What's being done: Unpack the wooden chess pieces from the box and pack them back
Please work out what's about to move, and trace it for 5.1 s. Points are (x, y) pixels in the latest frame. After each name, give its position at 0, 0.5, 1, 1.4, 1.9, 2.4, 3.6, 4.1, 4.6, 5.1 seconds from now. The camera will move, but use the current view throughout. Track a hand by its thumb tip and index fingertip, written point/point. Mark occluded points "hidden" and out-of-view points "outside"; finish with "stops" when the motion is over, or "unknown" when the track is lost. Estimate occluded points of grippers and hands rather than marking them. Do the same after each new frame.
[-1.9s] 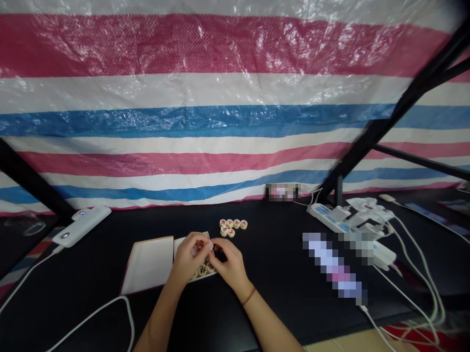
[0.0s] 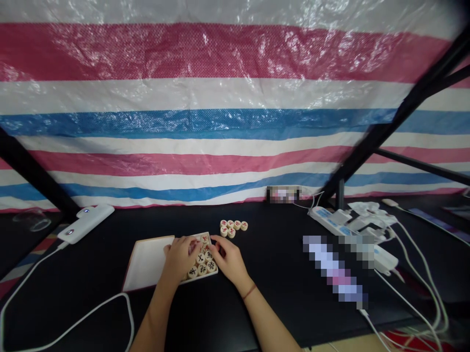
round wooden piece, red character: hidden (209, 242) (240, 235) (239, 233) (239, 233) hidden hidden hidden hidden hidden
round wooden piece, red character: hidden hidden hidden hidden (203, 247) (221, 236) (233, 235) (239, 231) stops
round wooden piece, red character: hidden hidden hidden hidden hidden hidden hidden (210, 239) (249, 231) (246, 232)
left hand: (198, 243)/(197, 243) (208, 245)/(210, 242) (194, 240)/(197, 242) (195, 241)/(198, 243) (198, 246)/(200, 249) (207, 240)/(208, 239) (198, 238)/(198, 243) (207, 239)/(207, 240) (203, 238)/(205, 240) (203, 242)/(205, 245)
right hand: (214, 245)/(210, 238) (212, 249)/(207, 243) (241, 239)/(239, 237) (242, 237)/(238, 231) (212, 247)/(207, 247) (224, 240)/(223, 233) (229, 237)/(226, 231) (215, 244)/(210, 237) (247, 232)/(248, 230) (247, 235)/(246, 233)

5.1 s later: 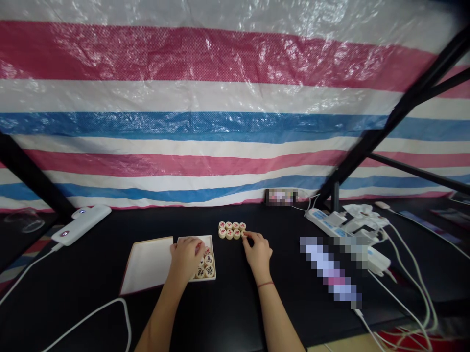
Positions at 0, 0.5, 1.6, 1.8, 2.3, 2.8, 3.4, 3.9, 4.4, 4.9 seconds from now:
red-edged box lid: (148, 265) (148, 265) (148, 265) (148, 265) (148, 265) (138, 271) (138, 270) (138, 270) (142, 269) (145, 268)
round wooden piece, black character: hidden hidden hidden hidden hidden hidden hidden hidden (194, 244) (223, 238)
round wooden piece, black character: hidden hidden hidden hidden hidden hidden hidden hidden (192, 240) (201, 233)
left hand: (201, 244)/(203, 247) (203, 245)/(203, 251) (209, 242)/(213, 241) (206, 241)/(209, 241) (188, 237)/(192, 235) (187, 240)/(190, 241) (188, 254)/(191, 260) (190, 258)/(191, 260) (196, 240)/(197, 239) (204, 233)/(202, 227)
right hand: (246, 237)/(244, 234) (237, 237)/(232, 236) (246, 234)/(246, 232) (246, 235)/(245, 232) (243, 235)/(240, 232) (215, 249)/(210, 249) (214, 242)/(213, 256) (216, 242)/(214, 253) (213, 244)/(210, 240) (226, 240)/(224, 238)

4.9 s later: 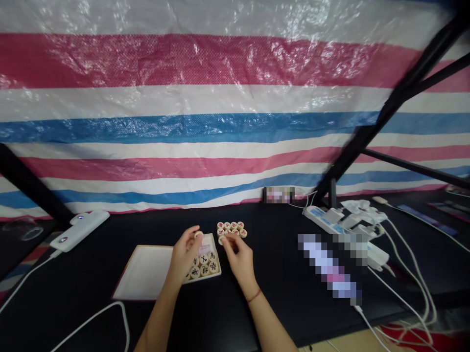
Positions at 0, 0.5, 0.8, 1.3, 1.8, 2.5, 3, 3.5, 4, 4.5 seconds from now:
round wooden piece, black character: (198, 235) (198, 239) (205, 242) (223, 240) stops
round wooden piece, black character: hidden hidden hidden hidden hidden hidden hidden (206, 252) (231, 241) (229, 245)
round wooden piece, black character: hidden hidden hidden hidden hidden hidden hidden (203, 251) (184, 240) (195, 243)
left hand: (201, 235)/(200, 230) (202, 241)/(201, 233) (206, 247)/(207, 237) (211, 256)/(212, 237) (214, 269)/(214, 244) (201, 253)/(202, 247) (196, 259)/(198, 262) (202, 252)/(204, 249) (188, 241)/(188, 235) (195, 246)/(193, 238)
right hand: (223, 241)/(222, 240) (226, 245)/(224, 246) (223, 246)/(220, 247) (223, 244)/(221, 236) (222, 247)/(219, 241) (217, 246)/(212, 248) (211, 249)/(209, 254) (208, 257)/(205, 246) (231, 245)/(229, 236) (231, 244)/(231, 241)

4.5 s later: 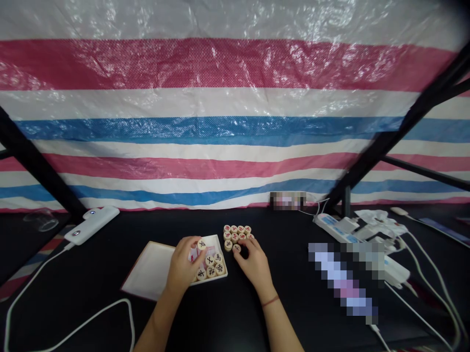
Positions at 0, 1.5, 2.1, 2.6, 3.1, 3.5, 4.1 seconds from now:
round wooden piece, black character: (202, 244) (237, 246) stops
round wooden piece, black character: hidden hidden hidden (216, 257) (249, 241) (246, 250) (248, 248)
round wooden piece, black character: hidden hidden hidden (214, 254) (207, 247) (209, 247) (225, 258)
left hand: (202, 247)/(200, 240) (211, 255)/(214, 251) (206, 258)/(210, 258) (212, 256)/(214, 254) (207, 248)/(206, 243) (210, 250)/(209, 242) (222, 266)/(226, 260)
right hand: (239, 247)/(238, 245) (240, 252)/(239, 250) (228, 249)/(222, 246) (225, 254)/(218, 250) (245, 246)/(245, 239) (247, 250)/(246, 243) (230, 256)/(227, 255)

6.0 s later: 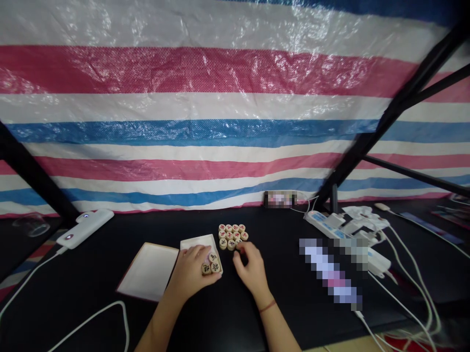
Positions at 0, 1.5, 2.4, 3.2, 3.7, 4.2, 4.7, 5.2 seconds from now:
round wooden piece, black character: hidden (196, 240) (241, 245) (247, 243) stops
round wooden piece, black character: hidden hidden hidden hidden hidden hidden (190, 278) (227, 250)
round wooden piece, black character: hidden hidden hidden hidden (187, 273) (189, 274) (191, 274) (202, 246)
left hand: (217, 272)/(215, 251) (199, 244)/(200, 239) (212, 258)/(219, 248) (207, 255)/(213, 251) (184, 261)/(190, 256) (190, 274)/(191, 274) (196, 275)/(195, 273) (206, 248)/(204, 243)
right hand: (237, 253)/(235, 250) (250, 246)/(251, 244) (239, 248)/(237, 237) (247, 245)/(248, 242) (222, 253)/(216, 253) (215, 255)/(214, 266) (216, 256)/(211, 255) (225, 255)/(223, 245)

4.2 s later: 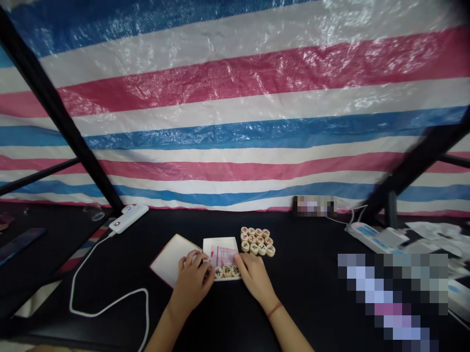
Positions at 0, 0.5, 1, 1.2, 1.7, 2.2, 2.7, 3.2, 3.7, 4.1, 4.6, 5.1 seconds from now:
round wooden piece, black character: hidden (211, 274) (248, 253) (245, 255) (244, 257) (244, 258) hidden hidden hidden hidden hidden hidden
round wooden piece, black character: (210, 269) (212, 270) (222, 244) (209, 238) (230, 253) (252, 254) (244, 255) stops
round wooden piece, black character: (218, 272) (218, 272) (218, 272) (218, 272) hidden hidden hidden hidden hidden (214, 261) (215, 260) (229, 261)
left hand: (210, 269)/(212, 270) (216, 271)/(216, 269) (226, 246)/(225, 242) (214, 239)/(212, 235) (231, 258)/(231, 249) (239, 279)/(235, 259) (236, 276)/(234, 261) (219, 253)/(219, 260) (220, 253)/(222, 260) (216, 257)/(216, 260) (217, 259)/(219, 263) (228, 260)/(226, 261)
right hand: (235, 255)/(234, 266) (236, 256)/(232, 255) (246, 257)/(244, 246) (247, 259)/(244, 254) (246, 258)/(243, 257) (251, 257)/(249, 250) (246, 259)/(244, 256) (233, 270)/(233, 260) (232, 270)/(232, 260) (232, 268)/(233, 259) (233, 269)/(233, 259) (231, 272)/(230, 257)

